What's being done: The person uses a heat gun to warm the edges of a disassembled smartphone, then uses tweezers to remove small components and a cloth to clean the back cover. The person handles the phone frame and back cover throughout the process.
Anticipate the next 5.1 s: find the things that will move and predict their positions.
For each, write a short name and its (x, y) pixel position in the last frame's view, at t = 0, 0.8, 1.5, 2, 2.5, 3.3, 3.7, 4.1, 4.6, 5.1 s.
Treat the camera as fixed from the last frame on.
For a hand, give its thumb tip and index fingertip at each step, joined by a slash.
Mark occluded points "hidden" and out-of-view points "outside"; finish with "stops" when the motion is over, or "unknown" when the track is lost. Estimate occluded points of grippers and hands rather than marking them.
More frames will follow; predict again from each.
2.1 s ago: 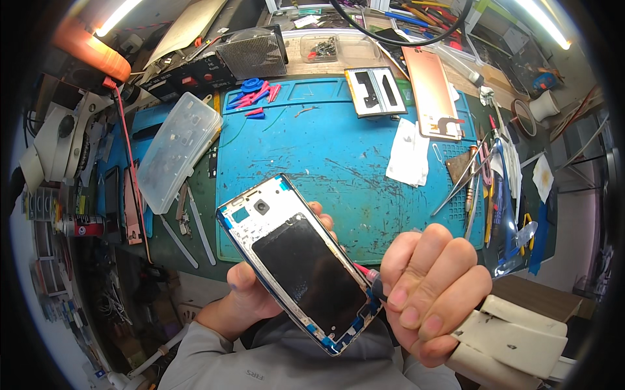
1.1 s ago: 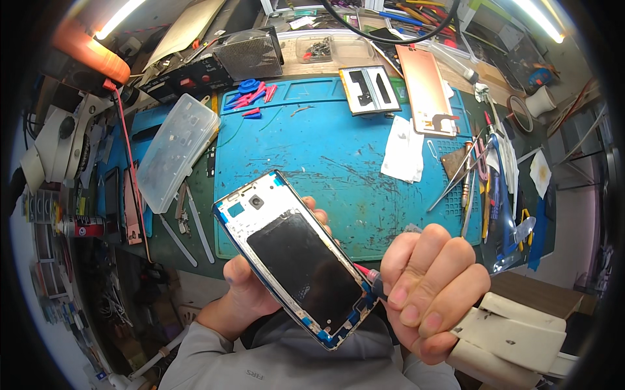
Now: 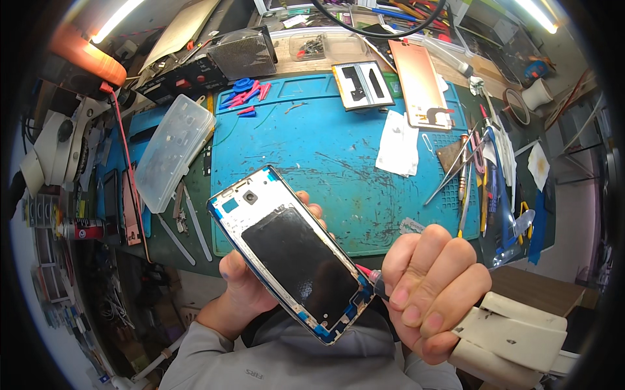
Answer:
smartphone frame: (289, 253) (290, 255) (290, 255) (287, 254) (270, 246) stops
cream glue dispenser gun with pink tip: (488, 332) (490, 339) (491, 342) (492, 338) (478, 315) (475, 315) (475, 315) (474, 315) (475, 311) (477, 308)
blue adhesive backing strip: (352, 310) (351, 311) (350, 310) (349, 308) (339, 291) stops
small blue protective film: (216, 213) (216, 212) (213, 213) (209, 215) (195, 232) (193, 224) stops
left hand: (226, 264)/(303, 193) (227, 254)/(304, 193) (223, 269)/(299, 190) (221, 276)/(296, 190) (222, 287)/(275, 186) (194, 289)/(273, 185) unknown
right hand: (432, 365)/(432, 324) (414, 358)/(431, 329) (419, 360)/(435, 334) (438, 357)/(451, 311) (441, 342)/(445, 302) (432, 343)/(425, 314) unknown

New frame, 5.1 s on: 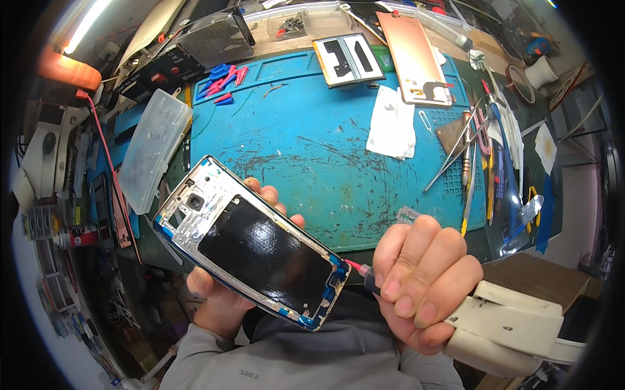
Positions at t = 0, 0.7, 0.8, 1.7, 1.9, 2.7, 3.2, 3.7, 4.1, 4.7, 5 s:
smartphone frame: (251, 246) (252, 246) (252, 246) (254, 260) (255, 260) (256, 262) (256, 263) (260, 273) (261, 279) (262, 286) (263, 292)
cream glue dispenser gun with pink tip: (482, 322) (481, 313) (481, 313) (476, 307) (473, 297) (468, 296) (468, 296) (464, 304) (460, 307) stops
blue adhesive backing strip: (329, 293) (331, 292) (331, 291) (337, 281) (337, 281) (339, 280) (339, 280) (341, 281) stops
small blue protective film: (165, 231) (166, 238) (167, 239) (176, 288) (178, 291) (176, 299) (177, 298) (182, 313) (187, 323) (194, 332) (200, 342)
right hand: (433, 353)/(424, 316) (429, 347)/(422, 309) (428, 345)/(422, 309) (448, 333)/(447, 282) (443, 313)/(431, 274) (429, 312)/(421, 267) (426, 305)/(422, 264) (408, 329)/(414, 280) (401, 331)/(411, 284) (400, 330)/(411, 286) (405, 327)/(412, 287)

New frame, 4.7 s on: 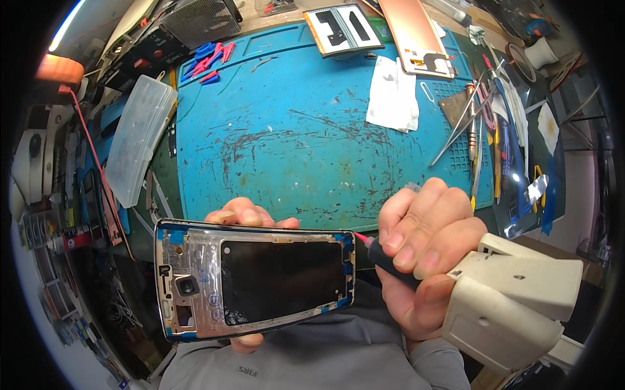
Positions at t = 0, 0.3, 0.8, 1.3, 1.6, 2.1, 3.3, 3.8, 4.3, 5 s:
smartphone frame: (257, 278) (258, 285) (268, 306) (276, 309) stops
cream glue dispenser gun with pink tip: (486, 294) (486, 297) (481, 304) (480, 308) (479, 311) (482, 312) (484, 315) (484, 319) (485, 320) (490, 312)
blue adhesive backing strip: (349, 268) (349, 268) (353, 269) (357, 269) stops
small blue protective film: (184, 335) (191, 346) (227, 381) (240, 384) stops
left hand: (237, 333)/(237, 164) (244, 337)/(235, 167) (298, 368)/(216, 235) (325, 370)/(227, 278) (330, 371)/(228, 287) (327, 372)/(224, 285) (328, 371)/(226, 285) (321, 363)/(219, 275) (320, 362)/(217, 277) (312, 370)/(222, 273)
right hand: (422, 326)/(428, 271) (427, 321)/(428, 272) (425, 331)/(430, 281) (423, 330)/(428, 284) (424, 329)/(429, 284) (425, 330)/(427, 288) (430, 332)/(432, 292) (429, 337)/(428, 297) (428, 339)/(428, 298) (440, 334)/(436, 294)

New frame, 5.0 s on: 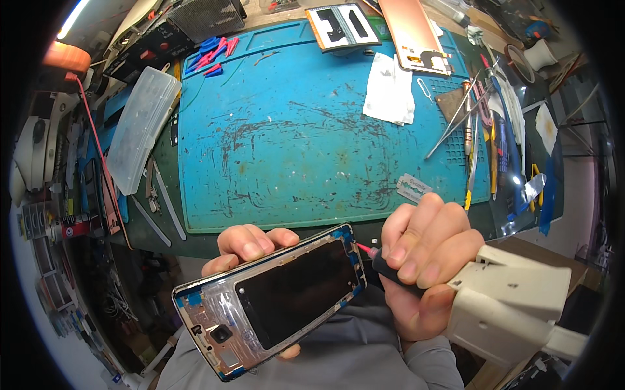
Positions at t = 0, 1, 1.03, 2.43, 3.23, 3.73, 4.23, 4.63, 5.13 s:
smartphone frame: (270, 297) (274, 207) (275, 207) (281, 198) stops
cream glue dispenser gun with pink tip: (486, 297) (553, 323) (554, 322) (589, 267) (549, 138) (540, 115) stops
metal tweezers: (450, 128) (450, 128) (450, 128) (450, 128) (450, 128) (450, 128) (450, 128) (450, 128) (540, 173)
blue adhesive backing strip: (354, 258) (353, 180) stops
small blue protective film: (233, 374) (235, 281) (236, 277) (229, 252) stops
left hand: (303, 362)/(215, 255) (291, 264)/(225, 171) (290, 261)/(227, 171) (409, 324)/(418, 329) (390, 267)/(434, 228) (244, 319)/(264, 319) (150, 205)/(126, 177) (135, 210)/(110, 192) (133, 213)/(103, 196)
right hand: (434, 320)/(430, 282) (537, 293)/(559, 252) (537, 292)/(558, 252) (570, 250)/(565, 220) (544, 163)/(562, 145) (555, 147)/(568, 129) (491, 218)/(497, 197) (499, 164)/(500, 140) (504, 152)/(519, 144)

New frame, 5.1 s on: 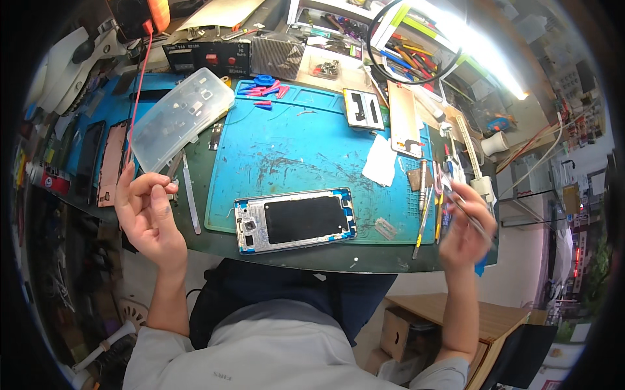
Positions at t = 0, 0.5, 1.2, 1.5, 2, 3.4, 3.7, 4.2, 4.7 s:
metal tweezers: (469, 216) (444, 237) (301, 287) (306, 277) (304, 276) (279, 252) (280, 251) (281, 249) (292, 247)
small blue protective film: (246, 251) (246, 251) (246, 251) (246, 251) (249, 251) (237, 203) (238, 202) (238, 201) (245, 195)
left hand: (156, 190)/(134, 160) (156, 192)/(132, 160) (161, 199)/(147, 163) (159, 201)/(145, 164) (159, 203)/(143, 164) (157, 207)/(140, 170) (157, 207)/(139, 169) stops
right hand: (448, 208)/(457, 202) (425, 230)/(428, 214) (283, 293)/(289, 269) (286, 279)/(283, 258) (284, 278)/(280, 257) (267, 244)/(263, 221) (267, 243)/(262, 221) (266, 241)/(264, 219) (277, 231)/(274, 213)

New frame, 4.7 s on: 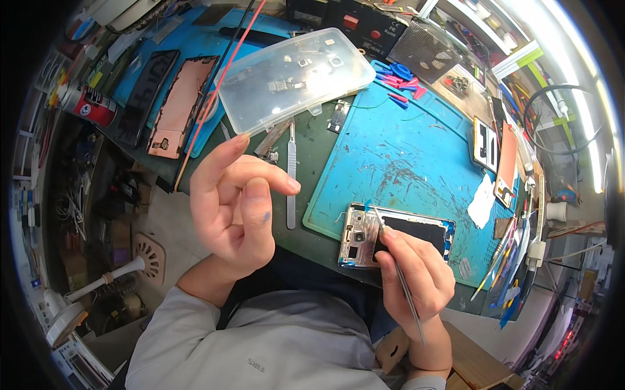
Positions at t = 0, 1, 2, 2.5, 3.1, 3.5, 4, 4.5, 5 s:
smartphone frame: (396, 232) (396, 232) (404, 239) (403, 238) (408, 242) (412, 243) (417, 246) (408, 240) (404, 246)
metal tweezers: (402, 276) (504, 325) (423, 301) (425, 298) (462, 268) (466, 265) (473, 292) (475, 298) (482, 313)
blue adhesive backing strip: (448, 241) (448, 241) (446, 243) (446, 243) (447, 239) (442, 253) (431, 270) (444, 234) (465, 246)
small blue protective film: (369, 205) (503, 249) hidden hidden hidden hidden hidden hidden hidden
left hand: (258, 186)/(235, 125) (373, 218)/(393, 189) (437, 222)/(443, 218) (426, 229)/(434, 225) (435, 233)/(438, 232) (426, 233)/(461, 206) (426, 230)/(469, 208) (420, 264)/(433, 249) (420, 252)/(430, 252)
right hand: (381, 248)/(390, 231) (505, 313)/(516, 293) (411, 285)/(427, 276) (416, 277)/(431, 271) (459, 252)/(467, 244) (458, 249)/(465, 249) (464, 270)/(473, 270) (464, 272)/(481, 262) (471, 277)/(492, 266)

